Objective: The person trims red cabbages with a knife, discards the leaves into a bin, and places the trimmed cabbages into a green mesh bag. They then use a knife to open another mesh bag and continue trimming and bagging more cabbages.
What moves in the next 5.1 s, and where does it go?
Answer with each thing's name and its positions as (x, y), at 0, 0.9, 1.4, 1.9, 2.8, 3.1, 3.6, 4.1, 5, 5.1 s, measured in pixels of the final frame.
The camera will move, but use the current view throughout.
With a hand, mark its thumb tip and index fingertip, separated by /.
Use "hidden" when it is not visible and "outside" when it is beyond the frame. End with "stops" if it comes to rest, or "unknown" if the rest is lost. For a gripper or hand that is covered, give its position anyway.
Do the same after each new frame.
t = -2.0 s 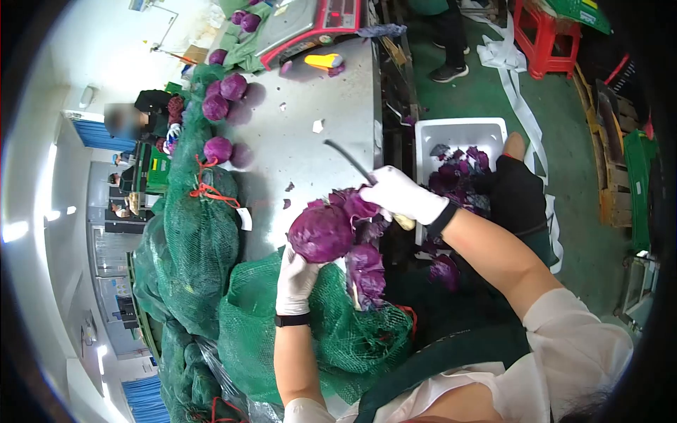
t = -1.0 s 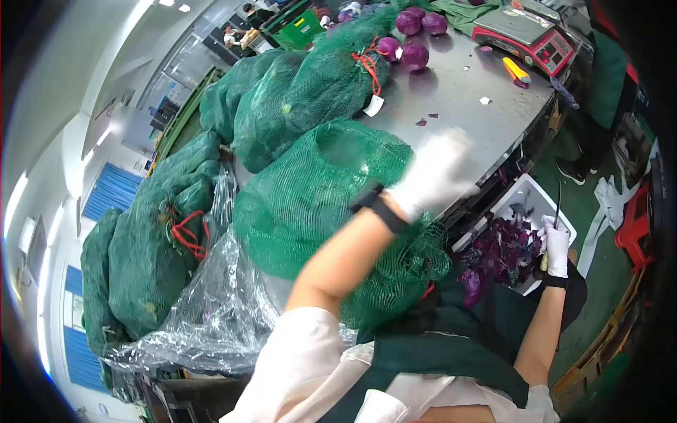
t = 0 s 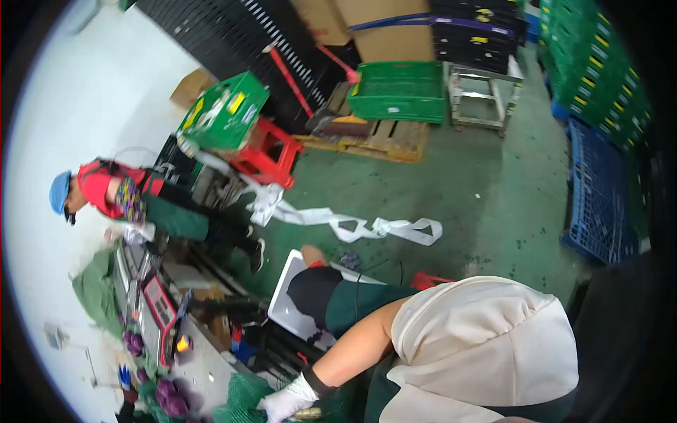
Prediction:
curved knife with wooden handle: hidden hidden hidden (313, 195) (216, 373) stops
empty green mesh bag: (243, 402) (348, 103) (383, 25) hidden hidden hidden hidden hidden hidden hidden
yellow utility knife: (184, 344) (184, 344) (184, 344) (184, 344) (184, 344) (183, 340) (185, 358) outside outside outside

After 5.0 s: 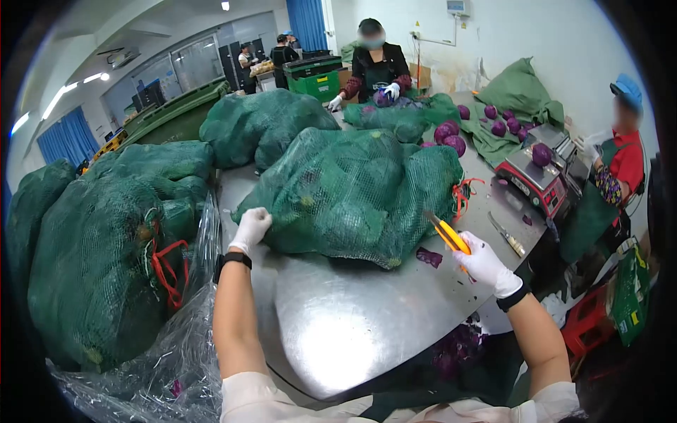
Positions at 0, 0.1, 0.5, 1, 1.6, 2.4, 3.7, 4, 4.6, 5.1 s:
green mesh bag of cabbages: (349, 199) (351, 201) (345, 222) (339, 225) (336, 231) (392, 215) (420, 214) (414, 208) (408, 221) (409, 216)
yellow utility knife: (451, 236) (456, 239) (396, 245) (255, 258) (329, 242) (458, 189) (481, 182) (496, 178) (483, 185) (500, 179)
left hand: (270, 216)/(267, 219) (274, 227)/(269, 233) (295, 295)/(292, 303) (251, 278)/(249, 280) (342, 285)/(333, 282) (355, 165)/(357, 167) (457, 141)/(458, 143) (466, 117)/(462, 112) (459, 165)/(473, 168) (464, 147)/(465, 147)
right hand: (453, 255)/(454, 248) (460, 257)/(460, 251) (410, 260)/(404, 244) (272, 258)/(261, 256) (355, 239)/(328, 239) (469, 183)/(451, 187) (489, 186)/(485, 181) (503, 189)/(498, 179) (491, 189)/(489, 188) (504, 184)/(503, 184)

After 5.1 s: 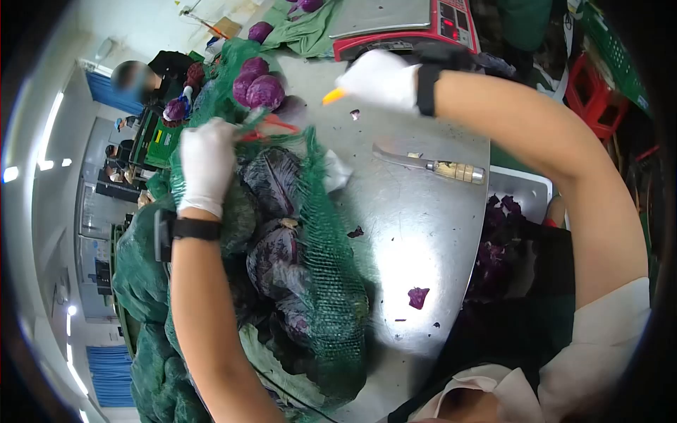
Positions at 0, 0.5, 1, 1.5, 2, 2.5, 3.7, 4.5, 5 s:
curved knife with wooden handle: (432, 165) (432, 165) (419, 165) (445, 301) (390, 376) (484, 354) (426, 347) (526, 310) (449, 365)
green mesh bag of cabbages: (280, 270) (274, 251) (263, 283) (270, 308) stops
yellow utility knife: (334, 96) (380, 72) (419, 68) stops
red cabbage: (277, 372) (277, 372) (276, 364) (364, 354) (374, 370) (396, 327) (374, 336) (374, 338) (393, 345)
left hand: (231, 133)/(234, 130) (162, 178)/(161, 174) (275, 386)/(249, 366) (407, 403)/(409, 393) outside/(354, 404) (426, 383)/(388, 369) (409, 413)/(392, 403) (398, 391)/(359, 364) (407, 412)/(350, 407)
right hand: (350, 93)/(351, 92) (397, 76)/(397, 77) (428, 159)/(438, 142) (446, 312)/(442, 297) (387, 382)/(394, 380) (477, 371)/(473, 354) (433, 366)/(416, 333) (528, 313)/(521, 300) (449, 373)/(436, 345)

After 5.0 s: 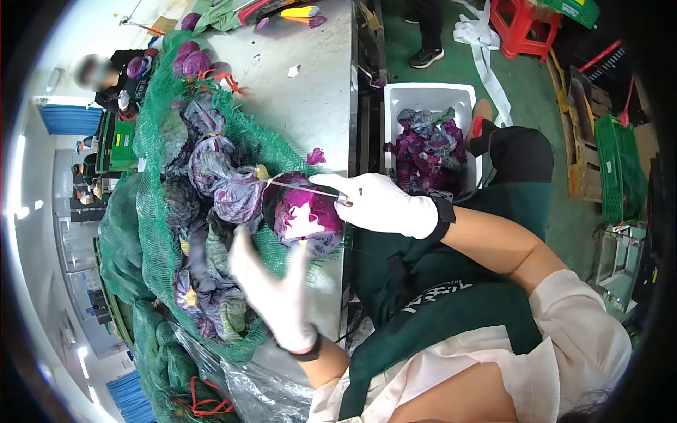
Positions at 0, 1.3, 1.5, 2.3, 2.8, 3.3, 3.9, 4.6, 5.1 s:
curved knife with wooden handle: (333, 197) (331, 203) (333, 212) (370, 136) (337, 171) (323, 200) (327, 217) (311, 187) (365, 141)
red cabbage: (307, 215) (300, 220) (300, 219) (298, 225) (294, 221) (297, 218) (308, 223) (308, 211) (305, 220)
left hand: (303, 246)/(244, 232) (326, 265)/(266, 226) (333, 242)/(266, 218) (318, 250)/(260, 224) (307, 247)/(260, 220) (305, 240)/(255, 226) (338, 235)/(273, 215) (334, 225)/(278, 193) (333, 245)/(272, 209)
right hand: (338, 206)/(316, 180) (327, 221)/(316, 194) (340, 220)/(316, 185) (360, 139)/(360, 120) (343, 185)/(347, 178) (328, 208)/(311, 190) (346, 220)/(299, 183) (323, 180)/(282, 171) (357, 150)/(356, 126)

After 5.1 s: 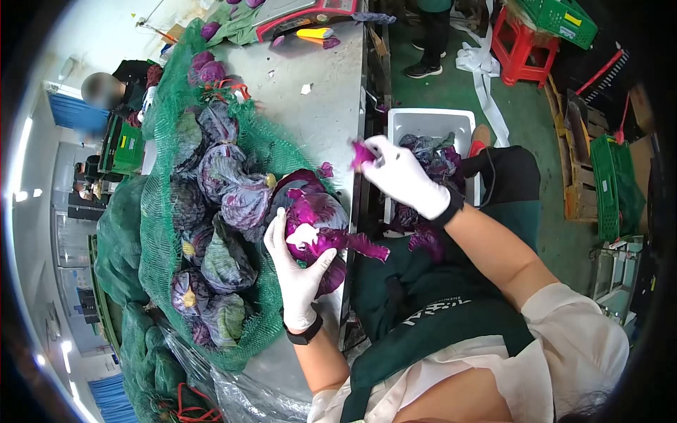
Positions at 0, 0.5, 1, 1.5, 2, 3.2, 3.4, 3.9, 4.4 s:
curved knife with wooden handle: (372, 157) (345, 180) (343, 191) (331, 192) (333, 221) (344, 151) (309, 205) (346, 184) (337, 212)
red cabbage: (313, 225) (319, 220) (331, 224) (328, 229) (309, 238) (304, 246) (303, 253) (282, 268) (303, 240)
left hand: (339, 251)/(281, 213) (346, 245)/(295, 209) (356, 247)/(315, 213) (355, 253)/(314, 218) (336, 260)/(276, 238) (327, 270)/(269, 249) (326, 275)/(267, 248) (274, 296)/(252, 260) (308, 276)/(277, 238)
right hand: (364, 164)/(364, 142) (357, 185)/(354, 173) (351, 222)/(349, 207) (338, 201)/(343, 193) (337, 237)/(324, 212) (343, 159)/(347, 151) (310, 211)/(300, 187) (346, 188)/(343, 185) (330, 241)/(312, 201)

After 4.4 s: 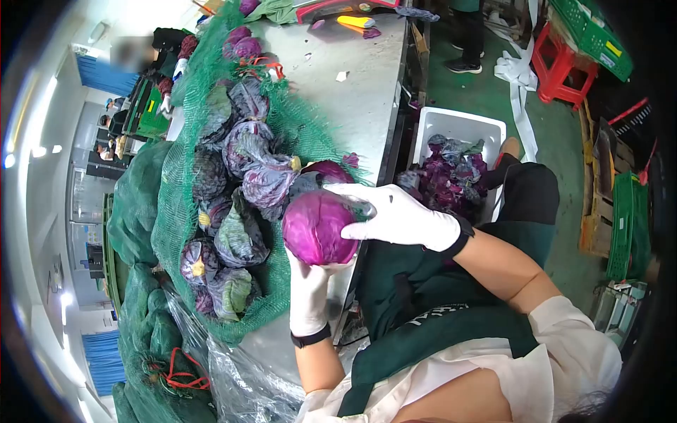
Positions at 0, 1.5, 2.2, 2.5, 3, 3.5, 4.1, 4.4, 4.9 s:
curved knife with wooden handle: (358, 205) (350, 183) (343, 193) (341, 223) (373, 181) (356, 191) (337, 225) (387, 179) (335, 218)
red cabbage: (319, 227) (333, 220) (326, 230) (331, 228) (338, 232) (349, 234) (328, 229) (313, 230) (328, 223)
left hand: (319, 264)/(294, 221) (363, 240)/(303, 205) (349, 257)/(296, 211) (345, 257)/(308, 203) (349, 259)/(316, 214) (349, 262)/(332, 216) (353, 255)/(301, 215) (339, 251)/(286, 218) (354, 248)/(300, 208)
right hand: (346, 233)/(334, 191) (341, 206)/(344, 188) (359, 204)/(339, 174) (351, 217)/(328, 207) (361, 192)/(372, 179) (361, 203)/(361, 195) (350, 246)/(346, 224) (380, 202)/(382, 188) (346, 238)/(339, 209)

